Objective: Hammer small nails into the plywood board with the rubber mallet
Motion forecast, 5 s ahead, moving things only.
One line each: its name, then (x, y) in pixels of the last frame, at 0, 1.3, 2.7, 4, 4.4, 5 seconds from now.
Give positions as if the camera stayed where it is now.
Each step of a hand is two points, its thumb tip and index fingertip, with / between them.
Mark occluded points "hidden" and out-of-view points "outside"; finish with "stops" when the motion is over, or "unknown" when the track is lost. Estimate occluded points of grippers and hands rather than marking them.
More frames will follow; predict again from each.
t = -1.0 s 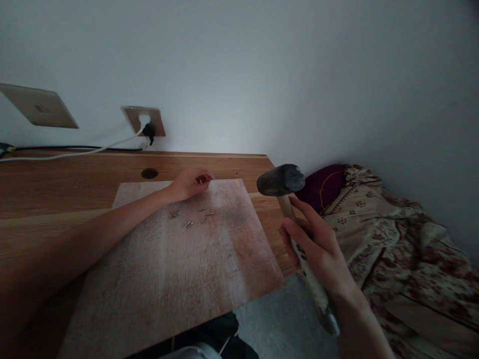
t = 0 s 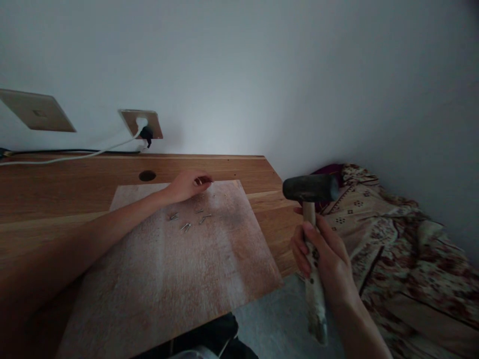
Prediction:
rubber mallet with white handle: (312, 251) (259, 230) (250, 235) (235, 227) (240, 231) (243, 229)
small nail: (199, 182) (223, 190) hidden hidden hidden hidden
small nail: hidden hidden (206, 203) (210, 189) (212, 194) (212, 194)
left hand: (210, 184)/(212, 183) (225, 195)/(231, 187) (199, 211)/(205, 208) (206, 197)/(212, 186) (209, 218)/(213, 222) (198, 192)/(206, 193)
right hand: (301, 222)/(292, 210) (243, 209)/(248, 214) (235, 213)/(239, 218) (219, 207)/(222, 209) (221, 209)/(226, 212) (228, 203)/(227, 198)

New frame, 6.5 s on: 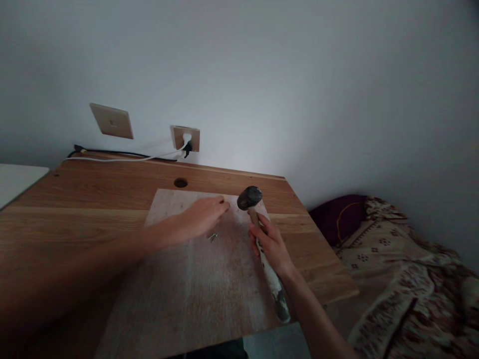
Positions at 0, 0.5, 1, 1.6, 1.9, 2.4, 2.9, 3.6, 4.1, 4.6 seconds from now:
rubber mallet with white handle: (263, 249) (264, 251) (254, 248) (245, 245) (243, 243) (244, 246) (244, 245) (235, 239) (232, 247) (239, 243)
small nail: (224, 218) (222, 204) (219, 203) (217, 202) (209, 209) stops
left hand: (217, 214)/(223, 215) (215, 206)/(224, 208) (217, 209)/(224, 203) (215, 208)/(222, 198) (196, 222)/(203, 226) (199, 213)/(205, 213) (207, 206)/(213, 207) (208, 209)/(213, 197) (206, 207)/(213, 196) (208, 238)/(212, 239)
right hand: (247, 224)/(248, 226) (248, 224)/(249, 227) (239, 222)/(240, 227) (227, 221)/(230, 224) (230, 220)/(232, 223) (232, 222)/(234, 225) (233, 222)/(233, 223) (227, 219)/(224, 218) (221, 223)/(217, 223) (230, 221)/(228, 223)

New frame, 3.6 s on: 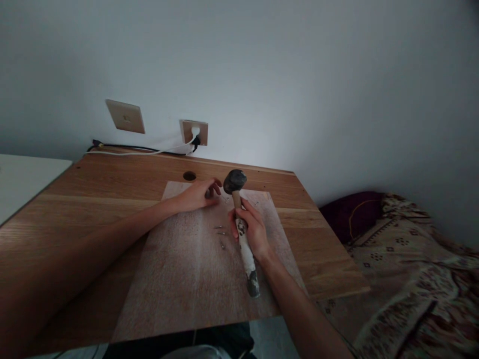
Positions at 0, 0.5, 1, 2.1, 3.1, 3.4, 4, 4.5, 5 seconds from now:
rubber mallet with white handle: (242, 229) (239, 237) (247, 234) (235, 231) (248, 228) (248, 228) (236, 231) (228, 233) (219, 236)
left hand: (216, 201)/(222, 190) (214, 199)/(221, 188) (217, 228)/(220, 229) (208, 199)/(213, 197) (218, 230)/(226, 232) (214, 222)/(217, 228) (199, 197)/(202, 197) (199, 197)/(203, 198) (200, 198)/(205, 186)
right hand: (235, 210)/(232, 209) (229, 214)/(225, 213) (238, 212)/(236, 214) (226, 208)/(226, 210) (242, 203)/(240, 199) (242, 204)/(239, 199) (227, 208)/(227, 208) (218, 208)/(218, 209) (206, 214)/(204, 213)

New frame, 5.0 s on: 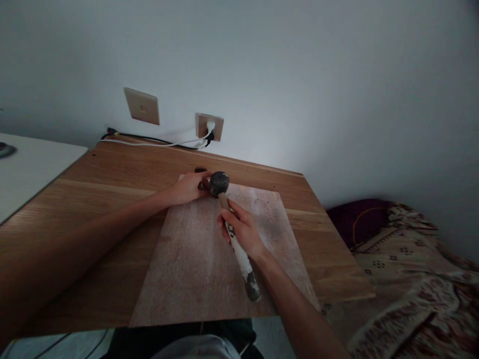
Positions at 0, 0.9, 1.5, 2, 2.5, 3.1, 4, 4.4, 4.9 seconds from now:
rubber mallet with white handle: (233, 232) (259, 226) (254, 226) (251, 227) (224, 227) (257, 248) (321, 240) stops
plywood board: (227, 246) (227, 246) (227, 246) (227, 246) (227, 246) (227, 246) (233, 248) (299, 238) (305, 233)
left hand: (211, 193)/(216, 181) (231, 234)/(238, 238) (204, 189)/(205, 189) (204, 194)/(202, 193) (205, 194)/(207, 183) (204, 196)/(209, 184) (184, 205)/(201, 172) (252, 216)/(258, 194) (272, 316)/(285, 272)
right hand: (221, 209)/(218, 208) (252, 197)/(252, 206) (249, 199)/(249, 205) (243, 201)/(242, 207) (211, 202)/(210, 204) (253, 216)/(251, 210) (275, 282)/(271, 263) (341, 265)/(344, 249) (349, 284)/(347, 267)

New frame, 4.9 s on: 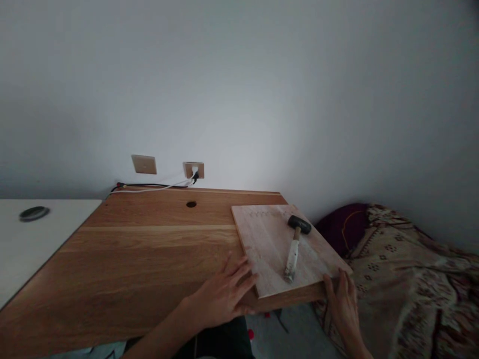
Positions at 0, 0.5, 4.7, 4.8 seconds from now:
plywood board: (280, 242) (280, 241) (213, 231) (213, 231)
left hand: (254, 316)/(261, 276) (245, 333)/(258, 288) (158, 264)/(163, 254) (157, 255)/(159, 249)
right hand: (328, 284)/(327, 270) (326, 272)/(345, 264) unknown

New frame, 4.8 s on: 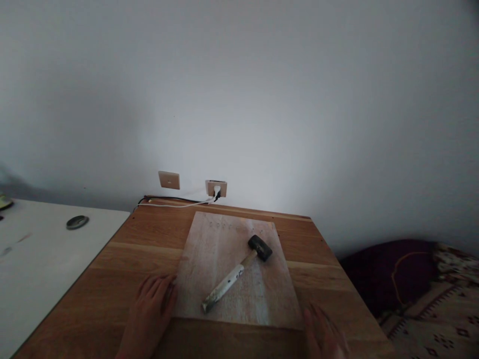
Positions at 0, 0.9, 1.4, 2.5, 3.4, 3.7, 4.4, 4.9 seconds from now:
left hand: (173, 290)/(177, 281) (219, 216)/(216, 211) (221, 223)/(221, 220) (226, 218)/(225, 220) (224, 211)/(224, 218) (224, 210)/(224, 217) (217, 201)/(219, 211) (217, 202)/(217, 213)
right hand: (310, 322)/(298, 310) (263, 208)/(264, 200) (257, 219)/(258, 211) (253, 223)/(251, 216) stops

